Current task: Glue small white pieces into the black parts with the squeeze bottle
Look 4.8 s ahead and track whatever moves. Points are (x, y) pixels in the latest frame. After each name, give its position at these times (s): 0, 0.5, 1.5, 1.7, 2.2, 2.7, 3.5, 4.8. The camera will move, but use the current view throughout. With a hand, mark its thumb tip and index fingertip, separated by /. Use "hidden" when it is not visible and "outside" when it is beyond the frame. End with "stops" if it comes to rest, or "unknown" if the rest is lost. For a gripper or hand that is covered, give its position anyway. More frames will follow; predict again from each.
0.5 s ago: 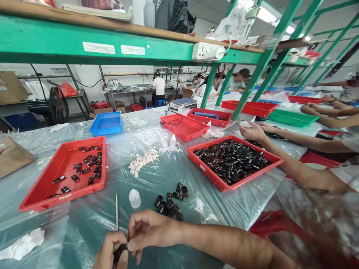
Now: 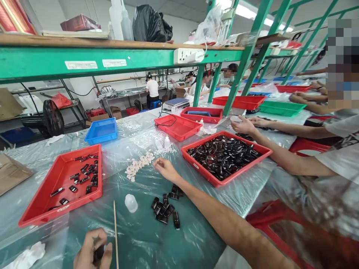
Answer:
translucent squeeze bottle: (131, 203) (131, 203) (131, 203) (131, 203) (131, 203) (130, 211) (130, 218) (133, 225)
small black plastic part: hidden hidden (156, 203) (151, 206) (123, 232) (117, 226) (110, 228) (115, 227)
right hand: (150, 161)/(153, 167) (156, 160)/(157, 161) (158, 206)/(155, 207) (152, 211)/(154, 208) (134, 217)/(140, 212) (132, 220)/(132, 209) (137, 219)/(126, 211) (140, 230)/(128, 227)

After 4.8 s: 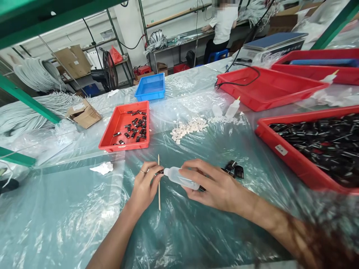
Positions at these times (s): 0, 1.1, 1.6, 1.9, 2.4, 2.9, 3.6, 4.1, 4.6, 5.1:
translucent squeeze bottle: (182, 178) (178, 170) (179, 174) (180, 173) (184, 167) (177, 160) stops
small black plastic part: (160, 172) (154, 172) (156, 173) (158, 172) (155, 170) (151, 166) (154, 166) (164, 178) (161, 182) (156, 183)
small white piece: hidden hidden hidden hidden hidden hidden (173, 140) (166, 179) hidden hidden
left hand: (159, 172)/(165, 170) (155, 173)/(159, 170) (155, 174)/(161, 170) (157, 174)/(162, 170) (156, 172)/(160, 167) (152, 168)/(155, 163) (153, 169)/(158, 166) (164, 180)/(168, 178) (167, 181)/(168, 185) unknown
right hand: (186, 184)/(175, 177) (181, 176)/(177, 166) (186, 181)/(173, 171) (186, 178)/(178, 171) (189, 171)/(185, 162) (178, 168)/(178, 157) (170, 143)/(171, 136) (175, 176)/(166, 177) (169, 184)/(159, 185) (214, 119)/(215, 116)

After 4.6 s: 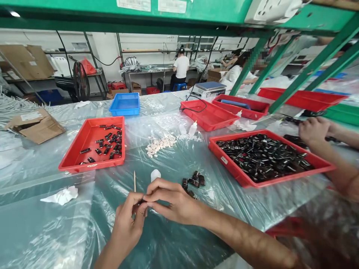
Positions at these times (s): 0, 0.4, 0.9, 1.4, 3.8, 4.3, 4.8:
small black plastic part: (139, 203) (134, 205) (128, 207) (133, 202) (150, 213) (150, 213) (115, 199)
right hand: (149, 204)/(139, 207) (182, 138)/(182, 136) (185, 138)/(187, 136) (173, 152)/(174, 155) (155, 223)/(154, 208) (157, 226)/(155, 210) (187, 136)/(187, 140)

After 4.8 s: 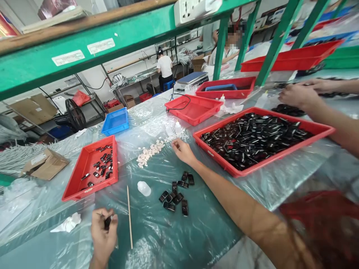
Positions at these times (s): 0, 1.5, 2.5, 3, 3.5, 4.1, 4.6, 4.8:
translucent squeeze bottle: (144, 189) (144, 189) (144, 189) (144, 189) (145, 194) (142, 199) (138, 204) (139, 203)
small black plastic part: hidden (175, 190) (149, 217) (144, 220) (133, 208) (127, 204) stops
left hand: (114, 212)/(106, 216) (111, 197)/(115, 197) (150, 227)/(155, 232) (148, 223)/(151, 214) (134, 211)/(138, 205) (127, 206)/(130, 201) stops
right hand: (167, 143)/(170, 146) (174, 194)/(174, 188) (148, 222)/(150, 215) (145, 225)/(149, 216) (146, 199)/(144, 190) (145, 202)/(134, 194) (146, 204)/(130, 202) (146, 204)/(130, 202)

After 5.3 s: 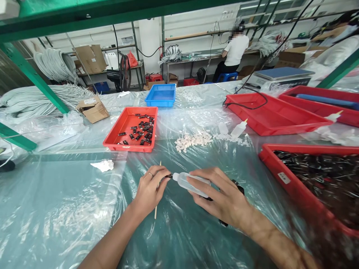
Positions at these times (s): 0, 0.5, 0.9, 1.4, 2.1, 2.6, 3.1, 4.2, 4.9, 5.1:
translucent squeeze bottle: (192, 184) (201, 169) (198, 173) (192, 182) (196, 185) (196, 184) (205, 154) (190, 164) stops
small black plastic part: (168, 176) (162, 180) (166, 176) (165, 178) (169, 180) (169, 180) (170, 178) (168, 176) (175, 186) (174, 185)
small white piece: hidden hidden hidden hidden hidden hidden hidden (192, 145) (180, 183) (179, 182)
left hand: (166, 177)/(172, 175) (163, 181)/(167, 180) (169, 177)/(170, 176) (168, 178)/(169, 178) (170, 178)/(173, 181) (171, 179)/(173, 180) (169, 176)/(171, 179) (171, 179)/(173, 179) (181, 191)/(183, 185) (181, 191)/(181, 187)
right hand: (195, 189)/(182, 183) (198, 172)/(197, 164) (196, 178)/(194, 167) (194, 188)/(185, 179) (195, 189)/(189, 180) (196, 190)/(188, 181) (205, 153)/(200, 148) (189, 146)/(191, 149) (183, 189)/(179, 185) (182, 190)/(179, 185)

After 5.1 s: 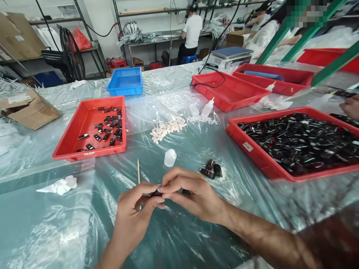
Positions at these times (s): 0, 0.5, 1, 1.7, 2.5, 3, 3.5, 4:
small black plastic part: (154, 193) (139, 189) (137, 194) (139, 198) (148, 200) (148, 207) (150, 210) (118, 189)
left hand: (163, 197)/(163, 192) (147, 185)/(146, 188) (149, 187)/(145, 192) (148, 189)/(146, 192) (152, 198)/(149, 198) (154, 204)/(153, 204) unknown
right hand: (165, 197)/(159, 197) (199, 130)/(194, 128) unknown

